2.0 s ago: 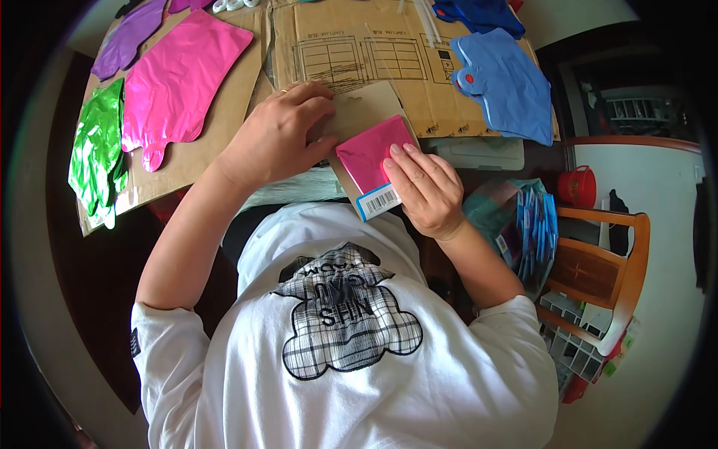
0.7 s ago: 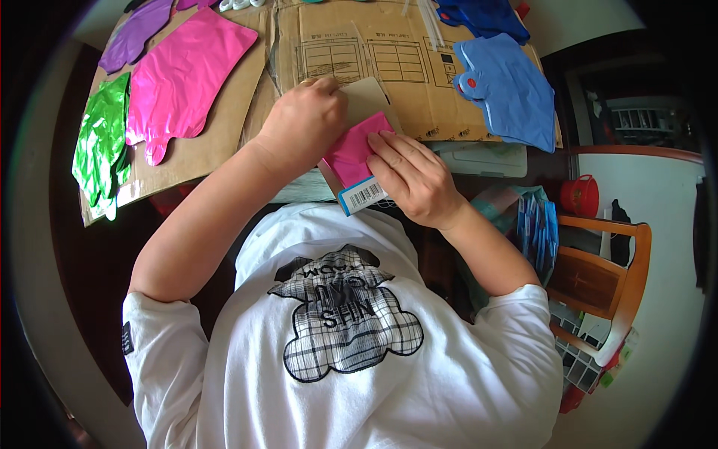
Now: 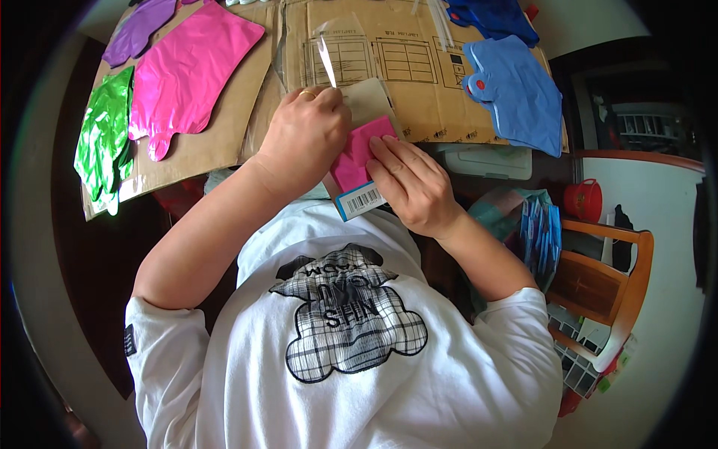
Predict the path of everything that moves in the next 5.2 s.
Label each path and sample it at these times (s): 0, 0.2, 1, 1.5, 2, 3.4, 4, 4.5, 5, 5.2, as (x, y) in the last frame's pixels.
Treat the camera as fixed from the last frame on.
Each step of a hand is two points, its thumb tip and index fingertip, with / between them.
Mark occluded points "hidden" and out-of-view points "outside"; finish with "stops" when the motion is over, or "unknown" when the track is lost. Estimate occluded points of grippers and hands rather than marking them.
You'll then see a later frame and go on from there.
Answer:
folded pink balloon on backing card: (359, 152) (358, 155) (335, 134) (367, 140) (356, 119) (331, 133) (312, 112) (308, 102) (300, 107) (297, 108)
clear plastic sleeve: (320, 62) (317, 61) (291, 59) (338, 63) (337, 54) (322, 115) (305, 104) (305, 97) (297, 102) (295, 105)
left hand: (336, 122)/(335, 120) (334, 121)/(328, 118) (306, 129)/(302, 119) (346, 118)/(360, 109) (340, 111)/(343, 106) (301, 151)/(321, 142) (280, 154)/(310, 131) (288, 149)/(305, 136) (291, 154)/(292, 145) (285, 159)/(285, 151)
right hand: (384, 181)/(379, 159) (382, 184)/(378, 164) (370, 156)/(356, 136) (388, 172)/(385, 146) (374, 148)/(369, 122) (364, 179)/(354, 161) (349, 162)/(332, 136) (335, 153)/(322, 128) (322, 160)/(315, 129) (349, 139)/(357, 114)

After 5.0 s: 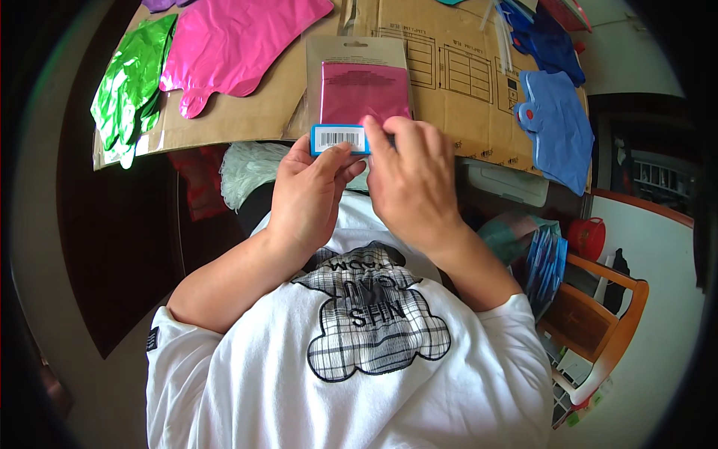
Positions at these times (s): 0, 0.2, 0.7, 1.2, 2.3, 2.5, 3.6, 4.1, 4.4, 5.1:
folded pink balloon on backing card: (362, 94) (359, 95) (379, 122) (389, 116) (388, 113) (387, 112) (375, 122) (382, 125) (378, 134) (385, 135)
clear plastic sleeve: (360, 89) (356, 90) (380, 118) (389, 112) (389, 109) (388, 108) (375, 120) (381, 122) (373, 127) (381, 130)
left hand: (343, 141)/(344, 131) (335, 144)/(336, 136) (351, 175)/(343, 163) (356, 152)/(362, 141) (386, 167)/(409, 150) (373, 162)/(403, 145) (359, 179)/(363, 171) (347, 183)/(341, 192) (341, 49)/(343, 60) (344, 58)/(343, 57)
right hand: (374, 154)/(374, 121) (404, 139)/(418, 116) (398, 167)/(392, 165) (401, 161)/(396, 159) (414, 163)/(403, 159) (417, 161)/(404, 160) (414, 183)/(397, 180) (412, 183)/(401, 174) (424, 186)/(411, 175) (433, 186)/(422, 171)

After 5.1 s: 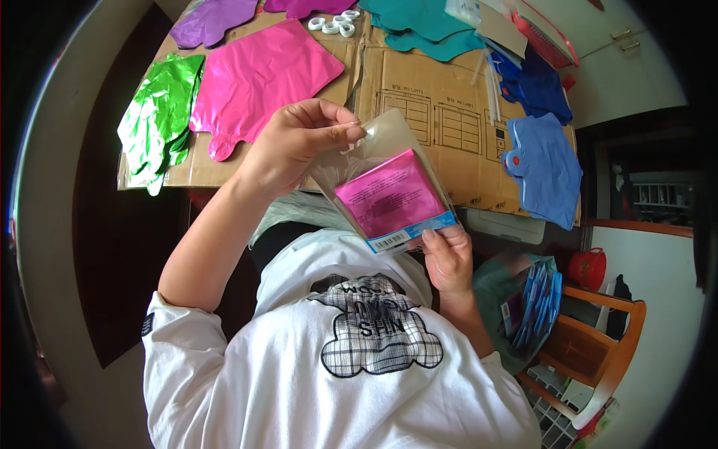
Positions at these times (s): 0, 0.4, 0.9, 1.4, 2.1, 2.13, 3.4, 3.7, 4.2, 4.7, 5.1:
folded pink balloon on backing card: (386, 189) (389, 184) (386, 182) (390, 154) (386, 196) (385, 196) (390, 128) (393, 130) (393, 132) stops
clear plastic sleeve: (383, 184) (385, 179) (383, 179) (390, 154) (387, 192) (386, 192) (390, 128) (393, 130) (393, 132) stops
clear plastic straw: hidden hidden hidden hidden hidden hidden (502, 94) (450, 196) (431, 205) (431, 204) (425, 210)
left hand: (354, 124)/(353, 122) (339, 118)/(354, 123) (340, 139)/(360, 125) (376, 215)/(341, 155) (353, 245)/(360, 213) (353, 243)/(359, 211) (383, 179)/(386, 166) (388, 180)/(390, 169) (390, 171)/(393, 161) (390, 167)/(392, 159) (397, 181)/(400, 168)
right hand: (427, 231)/(418, 218) (428, 225)/(419, 215) (422, 224)/(415, 219) (423, 203)/(410, 200) (424, 202)/(418, 209) (424, 201)/(419, 209) (517, 118)/(523, 111) (477, 228)/(484, 221) (463, 232)/(465, 227) (450, 227)/(452, 220) (422, 205)/(429, 206)

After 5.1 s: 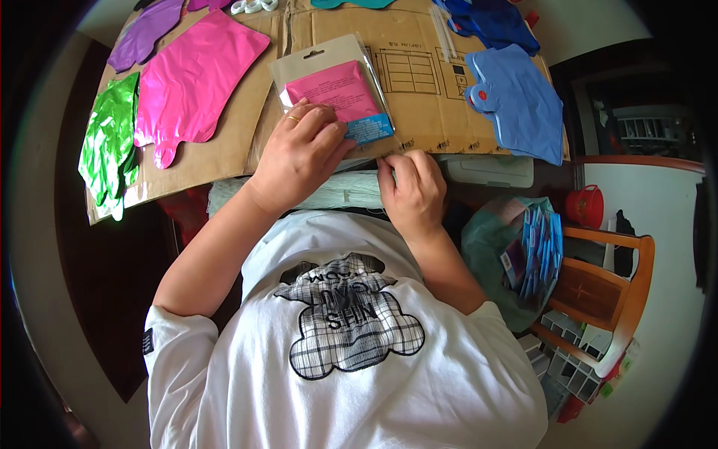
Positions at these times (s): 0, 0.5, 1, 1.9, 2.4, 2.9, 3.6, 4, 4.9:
folded pink balloon on backing card: (332, 93) (332, 94) (334, 90) (335, 90) (335, 90) (334, 87) (334, 89) (336, 90) (346, 91)
clear plastic sleeve: (332, 93) (332, 94) (334, 90) (335, 90) (335, 90) (334, 87) (334, 89) (336, 90) (346, 91)
clear plastic straw: (442, 34) (442, 34) (441, 33) (389, 161) (372, 78) (371, 72) (390, 89) stops
right hand: (383, 161)/(390, 161) (376, 183)/(378, 179) (455, 53)/(463, 59) (431, 191)/(426, 173) (392, 125)/(395, 117) (395, 121)/(393, 102) (390, 132)/(394, 117) (400, 138)/(403, 124) (415, 150)/(419, 139)

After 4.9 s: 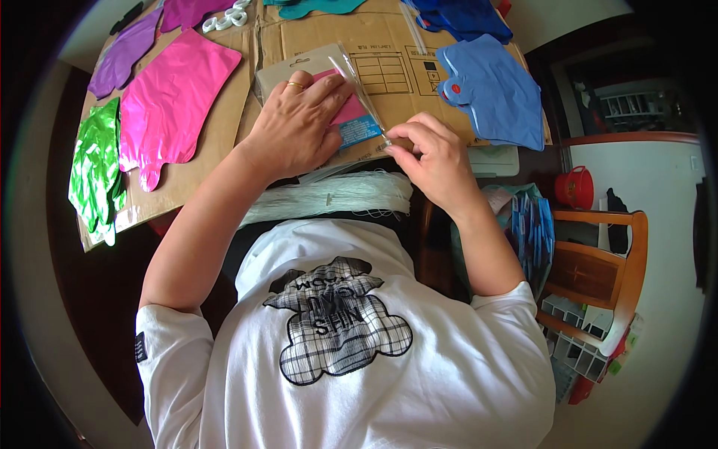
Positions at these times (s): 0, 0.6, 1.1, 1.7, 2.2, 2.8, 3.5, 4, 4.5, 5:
left hand: (330, 125)/(349, 84) (334, 129)/(365, 99) (340, 135)/(365, 108) (339, 134)/(364, 107) unknown
right hand: (391, 150)/(394, 139) (394, 158)/(395, 146) (393, 157)/(400, 150) (399, 160)/(406, 150) (396, 159)/(398, 152) (388, 264)/(391, 259) (359, 103)/(365, 94) (357, 115)/(365, 104) (388, 182)/(387, 157) (367, 150)/(373, 143)

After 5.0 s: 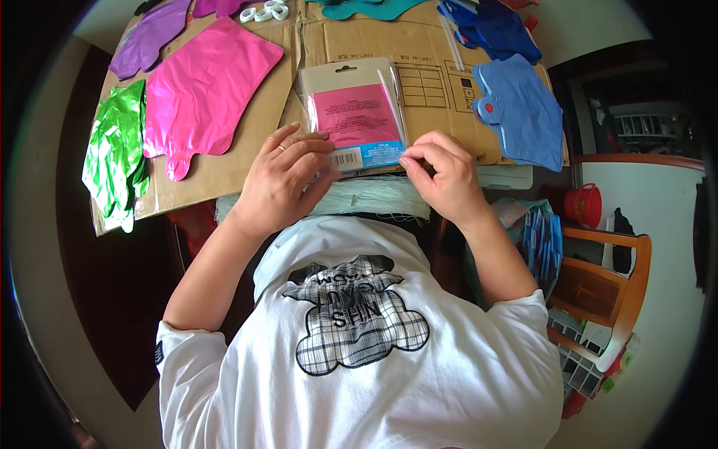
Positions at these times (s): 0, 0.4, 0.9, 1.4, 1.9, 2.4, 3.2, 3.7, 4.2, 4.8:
folded pink balloon on backing card: (353, 114) (351, 113) (352, 109) (351, 109) (356, 113) (450, 170) hidden hidden hidden hidden
clear plastic sleeve: (353, 114) (351, 113) (352, 109) (351, 109) (356, 113) (452, 168) hidden hidden hidden hidden
clear plastic straw: (392, 106) (389, 102) (389, 102) (384, 98) (396, 103) (489, 195) hidden hidden hidden hidden
pink star foil balloon: (205, 90) (205, 90) (205, 90) (205, 90) (205, 90) (205, 90) (212, 82) (216, 79) (205, 72) (196, 68)
left hand: (327, 175)/(327, 163) (314, 164)/(333, 123) (351, 175)/(384, 137) (355, 187)/(381, 137) (356, 188)/(383, 142) (401, 238)/(434, 225) (211, 112)/(198, 99) (208, 98)/(202, 98) (135, 122)/(132, 122) (192, 138)/(173, 111)
right hand: (405, 160)/(412, 155) (404, 148)/(418, 150) (402, 153)/(430, 164) (384, 105)/(402, 65) (399, 105)/(414, 85) (471, 207)/(460, 201) (548, 262)/(547, 265) (358, 100)/(362, 90) (221, 76)/(227, 73) (183, 160)/(167, 90)

